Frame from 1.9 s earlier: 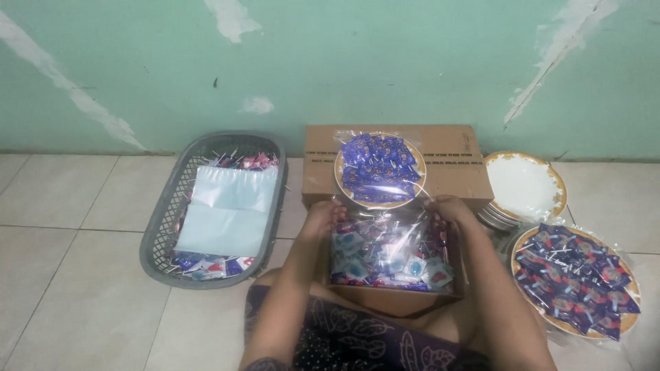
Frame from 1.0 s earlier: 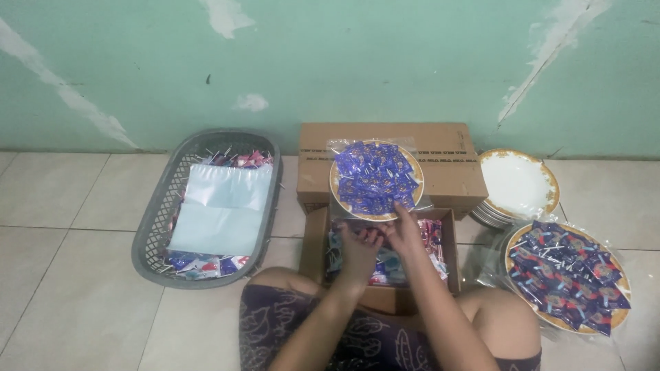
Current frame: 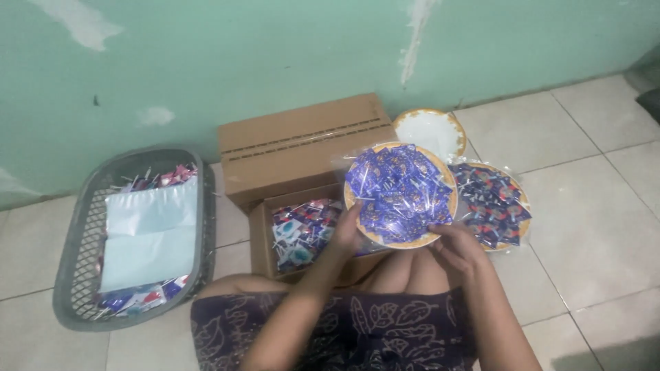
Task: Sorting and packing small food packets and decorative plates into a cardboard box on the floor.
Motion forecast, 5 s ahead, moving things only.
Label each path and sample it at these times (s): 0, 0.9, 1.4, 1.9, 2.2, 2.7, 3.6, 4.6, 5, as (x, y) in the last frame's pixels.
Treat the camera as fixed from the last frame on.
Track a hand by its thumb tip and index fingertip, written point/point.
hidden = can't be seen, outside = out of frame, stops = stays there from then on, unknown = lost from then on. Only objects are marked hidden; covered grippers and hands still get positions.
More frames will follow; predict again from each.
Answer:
plastic-wrapped plate of purple candy packets: (400, 195) (485, 199) (496, 200) (500, 198) (531, 191) (543, 186) stops
stack of plastic-wrapped candy plates: (489, 206) (489, 206) (494, 233) (486, 228) (509, 220) (517, 216) stops
left hand: (365, 199)/(369, 198) (455, 191)/(441, 178) (459, 173)/(453, 193) (451, 167)/(455, 180) (483, 152)/(483, 167) (480, 165)/(458, 170) (263, 226)/(271, 213) (317, 241)/(316, 232) (319, 241)/(319, 232)
right hand: (423, 219)/(423, 213) (510, 214)/(531, 217) (539, 227)/(511, 224) (555, 218)/(532, 222) (578, 214)/(555, 223) (583, 232)/(560, 244) (444, 190)/(429, 189) (337, 222)/(337, 217) (332, 218)/(331, 213)

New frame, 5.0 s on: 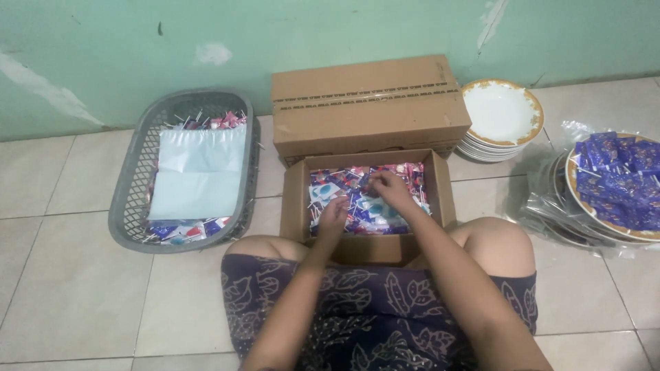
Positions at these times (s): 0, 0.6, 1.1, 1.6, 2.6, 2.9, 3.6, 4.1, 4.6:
pale blue-white pack of plastic bags: (198, 173) (198, 173) (198, 173) (203, 185) (244, 123) (305, 115) (294, 112) (285, 113) (285, 113)
clear plastic bag with blue print: hidden hidden hidden hidden (158, 179) (158, 179) (158, 179) (166, 174) (104, 196)
left hand: (346, 209)/(348, 200) (329, 192)/(335, 187) (205, 181)/(212, 176) (165, 206)/(168, 216) (226, 142)/(216, 139) (296, 121)/(289, 118) (221, 164)/(218, 155) (185, 199)/(174, 187) (119, 240)/(116, 222)
right hand: (364, 187)/(363, 181) (332, 155)/(328, 153) (276, 155)/(273, 156) (202, 146)/(197, 128) (250, 84)/(237, 77) (320, 94)/(311, 88) (289, 142)/(285, 122) (187, 177)/(185, 163) (110, 193)/(107, 186)

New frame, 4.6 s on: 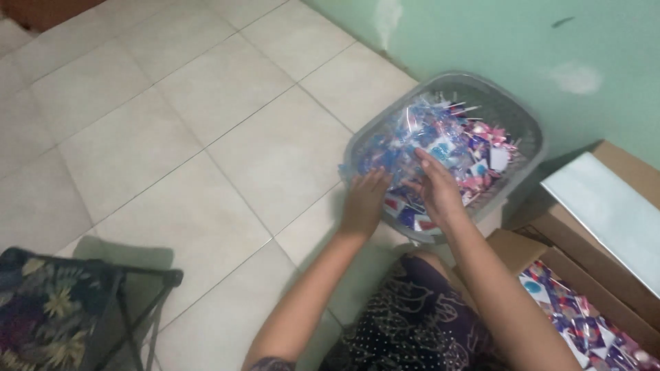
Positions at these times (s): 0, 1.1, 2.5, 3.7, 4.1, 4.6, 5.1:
clear plastic bag with blue print: (397, 146) (295, 211) stops
handful of mostly purple lollipops: hidden (416, 190) (426, 190) (576, 329) hidden hidden hidden
handful of mixed wrapped lollipops: hidden hidden hidden hidden (438, 181) (423, 174) (425, 181)
left hand: (379, 191)/(392, 177) (388, 182)/(392, 168) (424, 191)/(429, 173) (520, 215)/(529, 190) (395, 184)/(397, 166) (415, 197)/(419, 161) (425, 201)/(416, 176)
right hand: (423, 161)/(418, 147) (447, 184)/(447, 171) (428, 194)/(430, 182) (595, 284)/(604, 279) (464, 202)/(461, 188) (409, 199)/(419, 161) (413, 199)/(418, 177)

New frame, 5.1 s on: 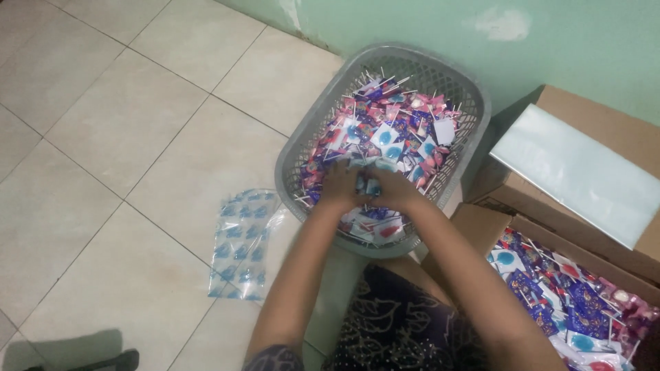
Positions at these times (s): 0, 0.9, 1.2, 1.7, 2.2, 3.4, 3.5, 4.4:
handful of mixed wrapped lollipops: (367, 180) (366, 177) (365, 153) (483, 202) (580, 295) hidden hidden hidden
left hand: (375, 199)/(361, 172) (375, 193)/(367, 166) (372, 163)/(362, 138) (481, 201)/(465, 160) (569, 304)/(564, 255) (376, 214)/(370, 184) (371, 217)/(365, 184) (349, 175)/(349, 171)
right hand: (361, 202)/(362, 174) (355, 202)/(354, 163) (355, 165)/(354, 133) (465, 209)/(461, 158) (580, 309)/(584, 274) (397, 219)/(385, 169) (390, 223)/(378, 180) (378, 208)/(375, 183)

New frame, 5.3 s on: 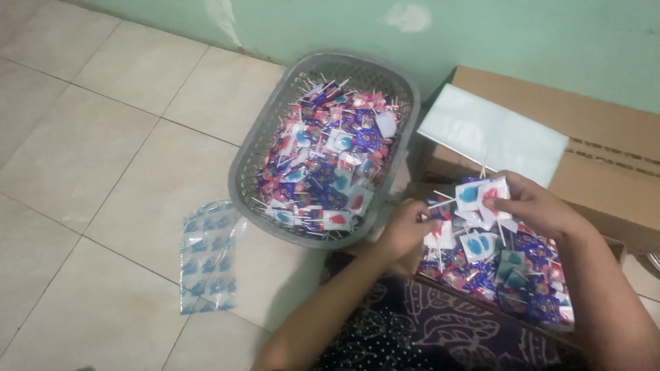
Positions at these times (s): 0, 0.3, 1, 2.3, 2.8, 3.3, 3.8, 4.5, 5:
handful of white and purple lollipops: (472, 211) (487, 242) hidden hidden hidden hidden hidden hidden hidden
handful of mixed wrapped lollipops: hidden hidden hidden hidden (327, 151) (327, 158) (325, 168) (309, 150) (369, 145)
left hand: (440, 223)/(435, 225) (456, 239)/(458, 227) (409, 194)/(410, 185) (471, 247)/(472, 229) (313, 157)/(306, 141) (322, 174)/(314, 146) (329, 196)/(311, 154) (322, 162)/(306, 142) (388, 169)/(374, 128)
right hand: (488, 203)/(480, 193) (505, 260)/(499, 221) (398, 201)/(399, 205) (494, 251)/(495, 229) (338, 160)/(343, 131) (339, 170)/(333, 143) (332, 197)/(330, 155) (308, 178)/(302, 136) (366, 185)/(368, 119)

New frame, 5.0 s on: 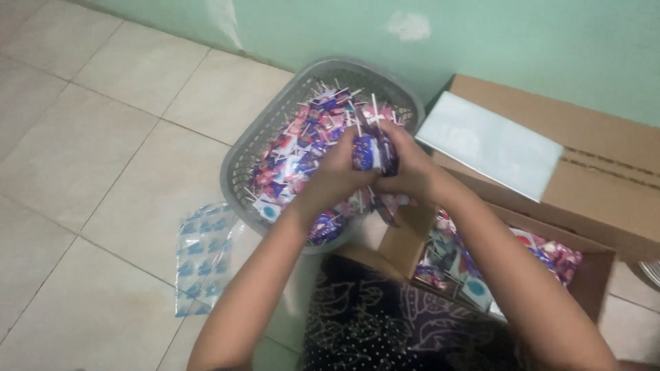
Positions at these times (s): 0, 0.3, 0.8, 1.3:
handful of mixed wrapped lollipops: (371, 153) (493, 236) (476, 264) hidden
left hand: (391, 178)/(377, 136) (511, 267)/(496, 219) (472, 279)/(483, 251) (467, 246)/(473, 233)
right hand: (368, 193)/(371, 127) (479, 277)/(492, 217) (482, 302)/(475, 254) (503, 272)/(507, 243)

